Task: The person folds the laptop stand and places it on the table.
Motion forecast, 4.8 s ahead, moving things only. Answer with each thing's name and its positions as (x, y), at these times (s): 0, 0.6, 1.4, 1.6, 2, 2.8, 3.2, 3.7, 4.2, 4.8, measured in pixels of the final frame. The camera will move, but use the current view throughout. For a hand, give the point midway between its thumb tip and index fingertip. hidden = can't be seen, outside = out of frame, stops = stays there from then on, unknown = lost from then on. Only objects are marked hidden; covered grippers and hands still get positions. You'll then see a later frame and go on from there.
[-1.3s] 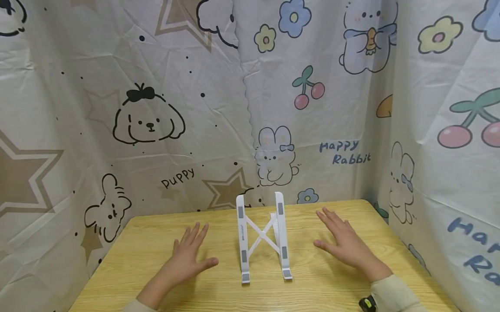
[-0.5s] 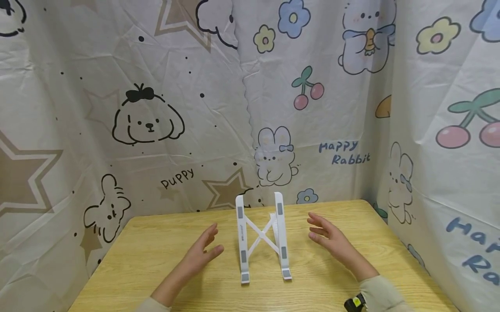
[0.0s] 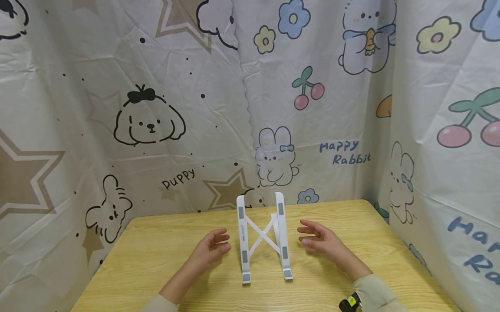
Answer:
left hand: (228, 234) (235, 239) (241, 242) (241, 241) (242, 241) (242, 241) (244, 240) (246, 238) (248, 237) (251, 236)
right hand: (299, 228) (293, 232) (286, 238) (285, 238) (284, 238) (283, 239) (282, 238) (277, 238) (272, 239) (267, 239)

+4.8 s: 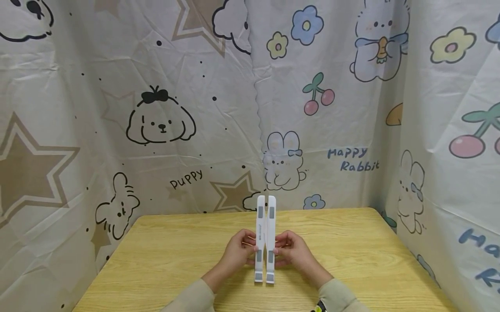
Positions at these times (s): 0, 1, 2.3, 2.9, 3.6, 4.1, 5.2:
white folding laptop stand: (266, 237) (263, 237) (264, 238) (268, 238) (271, 238) (275, 238) (279, 240)
left hand: (257, 239) (257, 242) (258, 266) (259, 263) stops
right hand: (273, 242) (270, 240) (265, 199) (273, 200) (277, 200) (283, 200) (290, 205)

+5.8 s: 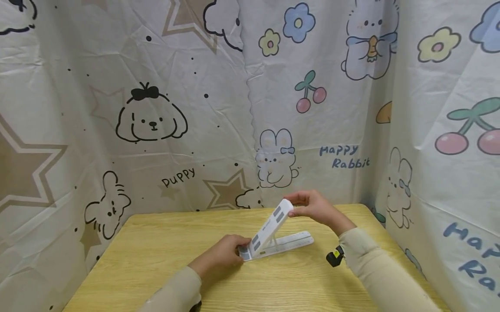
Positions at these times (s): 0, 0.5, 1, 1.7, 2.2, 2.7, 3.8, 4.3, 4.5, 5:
left hand: (247, 248) (247, 245) (248, 240) (275, 208) (289, 204) (289, 207) (284, 208) stops
right hand: (284, 205) (283, 206) (283, 207) (302, 221) (308, 236) (307, 242) (307, 249) (306, 256) (305, 253) (303, 251)

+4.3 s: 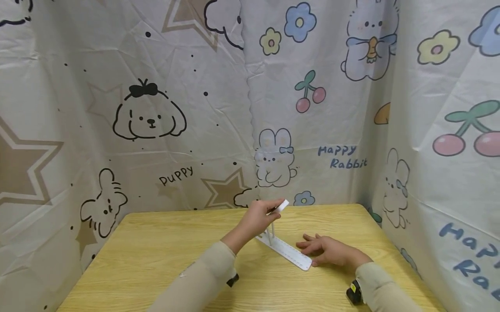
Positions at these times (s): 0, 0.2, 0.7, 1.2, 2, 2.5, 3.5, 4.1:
white folding laptop stand: (274, 238) (274, 238) (275, 238) (273, 240) (271, 240) (266, 241) (260, 241) (257, 241)
left hand: (282, 206) (283, 206) (282, 205) (279, 207) (276, 208) (270, 209) (260, 209) (258, 209)
right hand: (303, 255) (302, 252) (301, 250) (294, 255) (285, 258) (275, 259) (266, 258) unknown

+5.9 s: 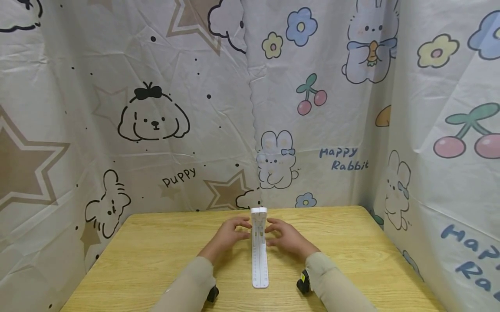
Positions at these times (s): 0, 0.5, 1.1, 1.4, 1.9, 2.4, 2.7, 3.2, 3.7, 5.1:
left hand: (251, 229) (254, 238) (254, 242) (254, 240) (254, 236) (253, 234) (252, 229) (255, 223) (254, 224) (254, 232)
right hand: (265, 235) (263, 238) (264, 240) (264, 238) (262, 235) (261, 233) (262, 229) (260, 222) (260, 224) (259, 231)

